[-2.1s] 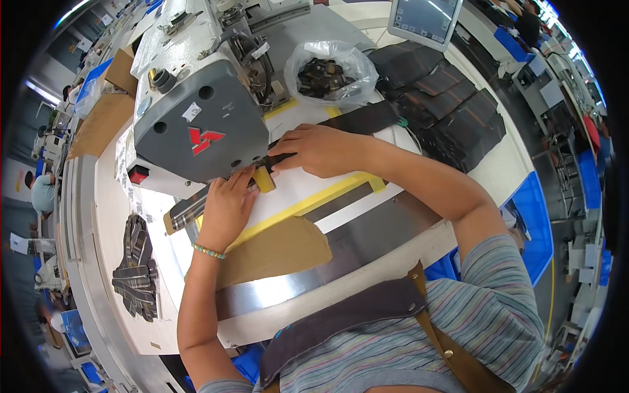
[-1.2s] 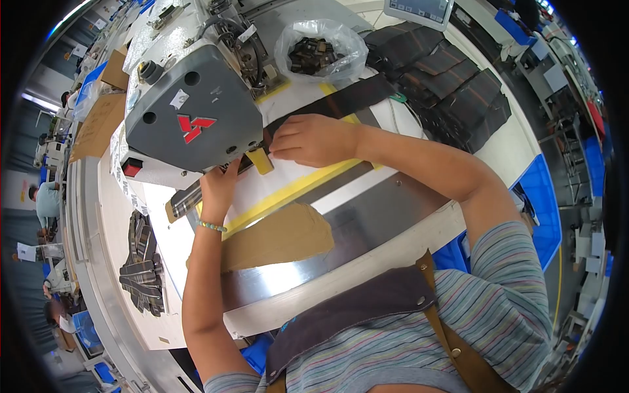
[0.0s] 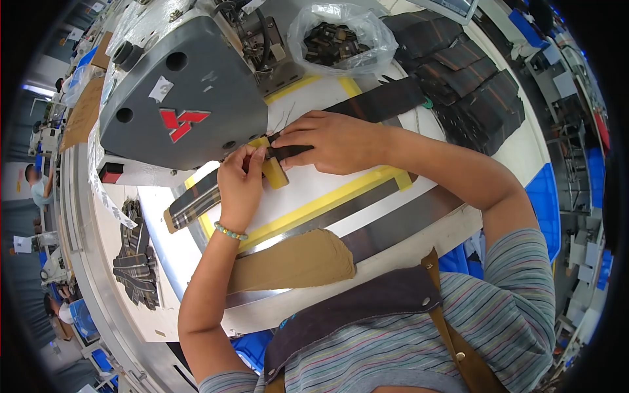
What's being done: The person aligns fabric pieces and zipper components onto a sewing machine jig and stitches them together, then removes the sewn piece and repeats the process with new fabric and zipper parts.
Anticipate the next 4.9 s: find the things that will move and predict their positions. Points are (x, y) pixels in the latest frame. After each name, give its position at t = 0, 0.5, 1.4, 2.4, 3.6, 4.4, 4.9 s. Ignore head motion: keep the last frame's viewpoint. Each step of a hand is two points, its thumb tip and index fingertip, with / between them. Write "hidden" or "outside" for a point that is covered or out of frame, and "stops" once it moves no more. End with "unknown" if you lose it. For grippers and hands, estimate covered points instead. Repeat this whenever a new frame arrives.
plaid zipper strip: (211, 191) (212, 191) (212, 190) (209, 187) (199, 178) (201, 185) (200, 184)
dark fabric strip with white backing: (364, 107) (362, 108) (361, 109) (361, 107) (350, 88) (349, 101) (349, 101)
left hand: (261, 150)/(258, 160) (270, 182)/(266, 157) (275, 169)/(261, 137) (270, 194)/(257, 151) (262, 168)/(244, 143) (264, 182)/(248, 143) (261, 185)/(247, 154)
right hand: (317, 159)/(286, 166) (314, 165)/(287, 167) (309, 162)/(284, 152) (312, 160)/(285, 154) (301, 135)/(280, 133) (295, 154)/(277, 133) (294, 153)/(276, 135)

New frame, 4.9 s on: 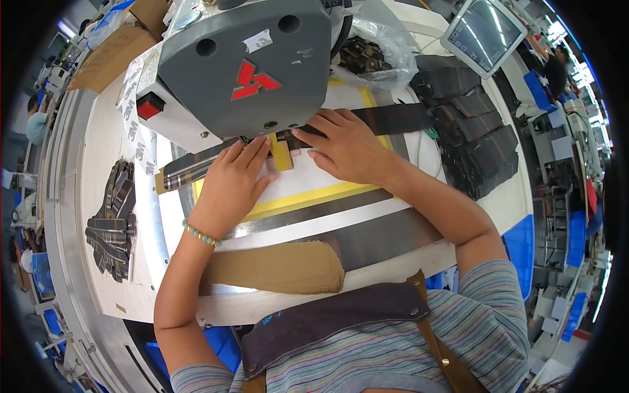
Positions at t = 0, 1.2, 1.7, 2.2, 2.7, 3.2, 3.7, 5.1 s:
left hand: (272, 177)/(268, 143) (341, 302)/(340, 289) (266, 169)/(262, 150) (268, 175)/(261, 152) (269, 174)/(260, 149) (270, 173)/(259, 146) (270, 173)/(259, 146) (265, 179)/(259, 152)

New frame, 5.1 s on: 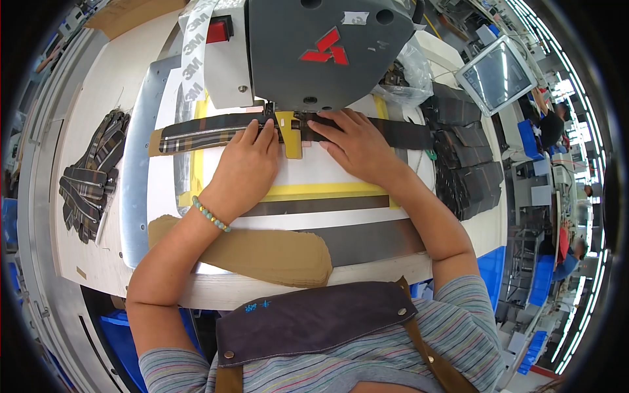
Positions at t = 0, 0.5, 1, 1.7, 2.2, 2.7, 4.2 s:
plaid zipper strip: (216, 131) (217, 129) (220, 136) (243, 171) (244, 188) (236, 185) (225, 238)
dark fabric strip with white backing: (379, 132) (386, 131) (396, 138) (411, 191) (398, 193) (384, 203) (216, 325)
green thread snips: (430, 154) (430, 154) (430, 154) (430, 154) (391, 158) (336, 165) (423, 159)
left hand: (270, 159)/(271, 131) (260, 156)/(271, 128) (265, 158)/(272, 133) (298, 199)/(306, 186) (302, 198)/(326, 183) (300, 191)/(314, 185) (34, 248)/(52, 189)
right hand: (324, 146)/(314, 126) (324, 146)/(312, 125) (321, 154)/(310, 130) (331, 205)/(336, 200) (389, 141)/(382, 129) (332, 176)/(330, 169) (307, 254)/(278, 252)

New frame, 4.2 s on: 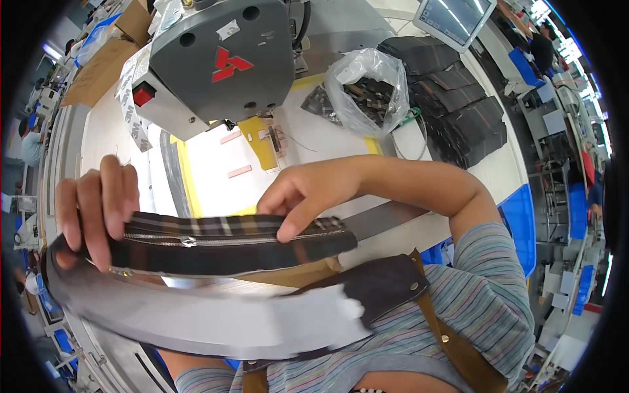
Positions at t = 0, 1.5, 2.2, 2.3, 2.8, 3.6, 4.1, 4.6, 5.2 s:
plaid zipper strip: (211, 246) (222, 163) (220, 163) (221, 163) (217, 166) (216, 162) (222, 159) (200, 163) (202, 162)
dark fabric strip with white backing: (216, 319) (179, 204) stops
left hand: (67, 278)/(71, 241) (235, 149)/(231, 146) (231, 147)/(230, 142) (232, 148)/(229, 140) (227, 169)/(221, 152) (221, 148)/(221, 143) (226, 144)/(223, 138) (239, 181)/(235, 151) (245, 185)/(241, 153)
right hand: (278, 242)/(264, 247) (295, 150)/(288, 140) (300, 154)/(283, 144) (299, 162)/(279, 149) (296, 166)/(278, 151) (299, 138)/(286, 129) (299, 151)/(281, 145) stops

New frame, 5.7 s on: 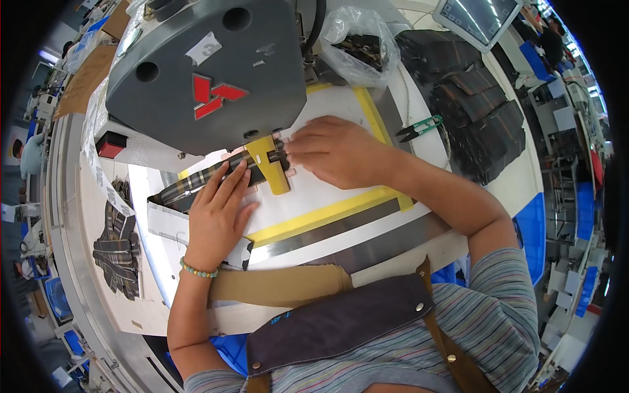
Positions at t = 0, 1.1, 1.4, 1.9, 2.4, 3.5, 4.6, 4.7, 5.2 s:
dark fabric strip with orange stripes: hidden hidden hidden (432, 64) (462, 90) (393, 141) stops
small plaid fabric tab: hidden hidden hidden hidden hidden hidden (288, 167) (278, 149) (271, 155)
left hand: (249, 205)/(245, 172) (247, 208)/(243, 172) (247, 208)/(242, 173) (244, 205)/(241, 171) (251, 207)/(246, 179) (281, 251)/(278, 228) (257, 200)/(257, 191) (249, 190)/(249, 182) (271, 198)/(268, 162)
right hand: (311, 164)/(294, 156) (310, 169)/(292, 161) (310, 170)/(290, 160) (444, 72)/(443, 60) (477, 82)/(477, 78) (377, 58)/(376, 55) (317, 175)/(307, 169) (310, 160)/(299, 153) (295, 165)/(289, 161)

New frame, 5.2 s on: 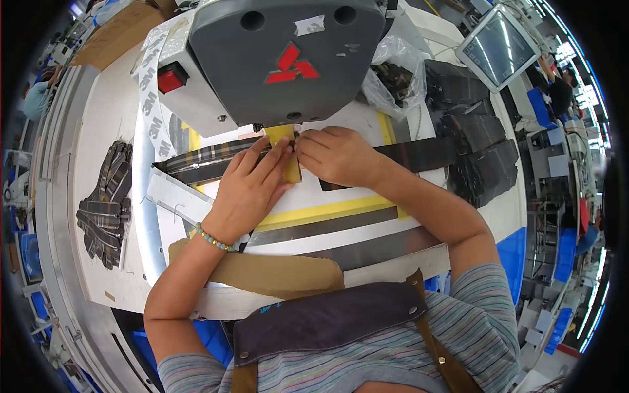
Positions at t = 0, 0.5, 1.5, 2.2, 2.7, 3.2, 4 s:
plaid zipper strip: (218, 160) (218, 159) (219, 158) (215, 144) (219, 149) (234, 155) (234, 154)
dark fabric strip with white backing: (194, 204) (194, 204) (194, 204) (194, 204) (194, 204) (214, 211) (242, 187)
dark fabric strip with orange stripes: (401, 157) (401, 157) (401, 157) (401, 157) (401, 157) (389, 169) (419, 141)
small plaid fabric tab: (294, 143) (298, 145) (298, 144) (304, 130) (304, 133) (297, 143) (297, 143)
left hand: (282, 186)/(288, 150) (282, 188)/(291, 149) (277, 185)/(289, 149) (284, 161)/(289, 129) (285, 175)/(294, 138) (213, 224)/(222, 197) (247, 188)/(235, 178)
right hand: (310, 160)/(306, 154) (322, 162)/(310, 145) (320, 149)/(307, 126) (320, 131)/(310, 109) (330, 156)/(323, 124) (415, 174)/(415, 169) (377, 181)/(363, 170)

